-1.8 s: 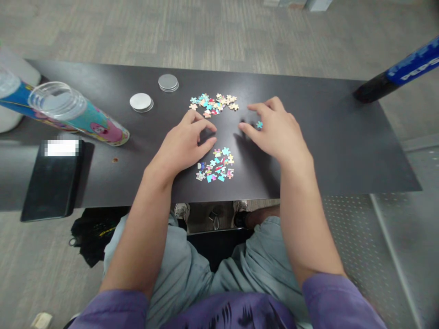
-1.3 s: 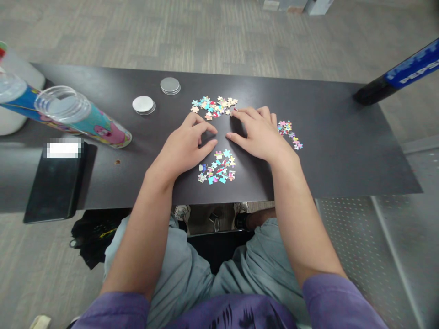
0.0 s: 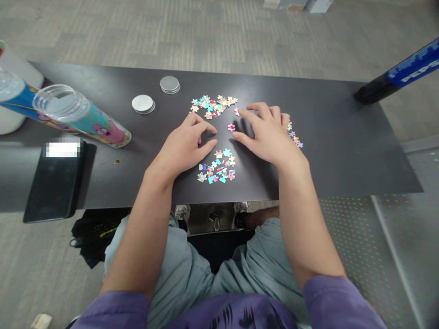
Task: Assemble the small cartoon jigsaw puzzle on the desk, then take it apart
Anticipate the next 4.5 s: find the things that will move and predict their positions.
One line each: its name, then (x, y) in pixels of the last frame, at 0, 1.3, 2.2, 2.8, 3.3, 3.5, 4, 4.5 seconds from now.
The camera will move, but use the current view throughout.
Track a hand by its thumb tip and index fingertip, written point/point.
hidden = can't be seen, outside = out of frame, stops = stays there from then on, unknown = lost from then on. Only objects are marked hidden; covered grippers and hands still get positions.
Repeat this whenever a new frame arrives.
pink puzzle piece: (237, 111) hidden (266, 116) stops
cream patterned puzzle piece: (209, 114) (209, 114) (208, 124) (210, 132) (208, 133) (211, 135) (218, 134) (218, 146)
pale puzzle piece: hidden hidden hidden hidden (196, 126) (201, 132) (207, 138) (211, 155)
left hand: (211, 143)/(215, 136) (210, 141)/(215, 131) (207, 135)/(211, 123) (207, 137)/(213, 131) (193, 132)/(195, 120) (199, 136)/(200, 124) (202, 140)/(199, 129) (196, 138)/(195, 130)
right hand: (227, 130)/(232, 113) (225, 132)/(229, 113) (219, 140)/(217, 109) (216, 141)/(211, 116) (212, 135)/(206, 131) (214, 136)/(213, 135) (228, 130)/(223, 132) (215, 143)/(219, 130)

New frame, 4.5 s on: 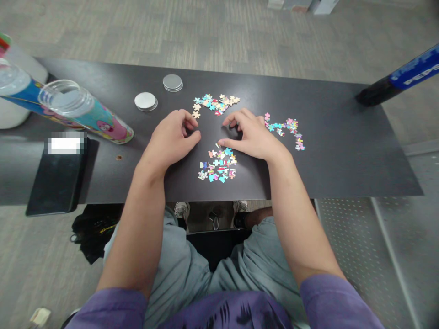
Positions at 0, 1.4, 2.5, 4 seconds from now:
beige puzzle piece: (196, 114) (203, 130) hidden hidden
red puzzle piece: (217, 112) (220, 122) (219, 143) (219, 143)
blue and pink puzzle piece: hidden hidden (198, 107) (204, 134)
left hand: (197, 137)/(196, 128) (197, 133)/(198, 129) (195, 127)/(201, 109) (202, 140)/(209, 137)
right hand: (216, 142)/(220, 129) (223, 131)/(215, 122) (235, 133)/(234, 123) (229, 125)/(225, 114)

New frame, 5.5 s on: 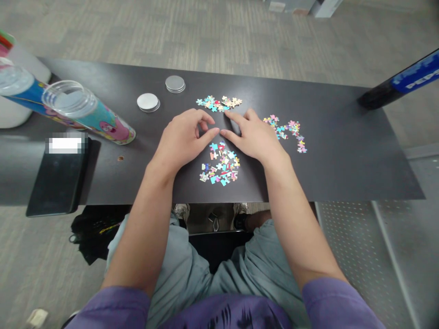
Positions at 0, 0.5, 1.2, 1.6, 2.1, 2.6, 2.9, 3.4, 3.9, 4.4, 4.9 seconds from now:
turquoise puzzle piece: (220, 109) (222, 127) (224, 128) (224, 128) (221, 128) (220, 130) (219, 135) hidden hidden hidden hidden
blue puzzle piece: (225, 109) (228, 127) (228, 129) (230, 127) (234, 130) (228, 136) (230, 143) stops
light blue patterned puzzle piece: hidden hidden hidden hidden hidden hidden hidden (221, 106) (229, 124) (231, 128) (261, 123)
left hand: (214, 132)/(213, 128) (210, 135)/(217, 132) (215, 136)/(223, 128) (213, 134)/(220, 125) (211, 133)/(218, 131) (213, 136)/(218, 136) (213, 135)/(216, 137) (213, 135)/(213, 138) stops
right hand: (223, 132)/(224, 112) (230, 135)/(222, 122) (230, 134)/(229, 130) (228, 134)/(231, 128) (235, 129)/(232, 128) (230, 136)/(225, 135) (234, 136)/(226, 138) (226, 122)/(216, 110) (232, 128)/(231, 123) (240, 132)/(233, 131) (261, 134)/(257, 132)

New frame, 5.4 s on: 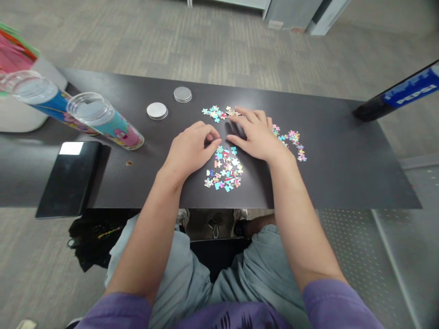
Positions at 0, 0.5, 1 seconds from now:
yellowish puzzle piece: (233, 113) (231, 117) (229, 134)

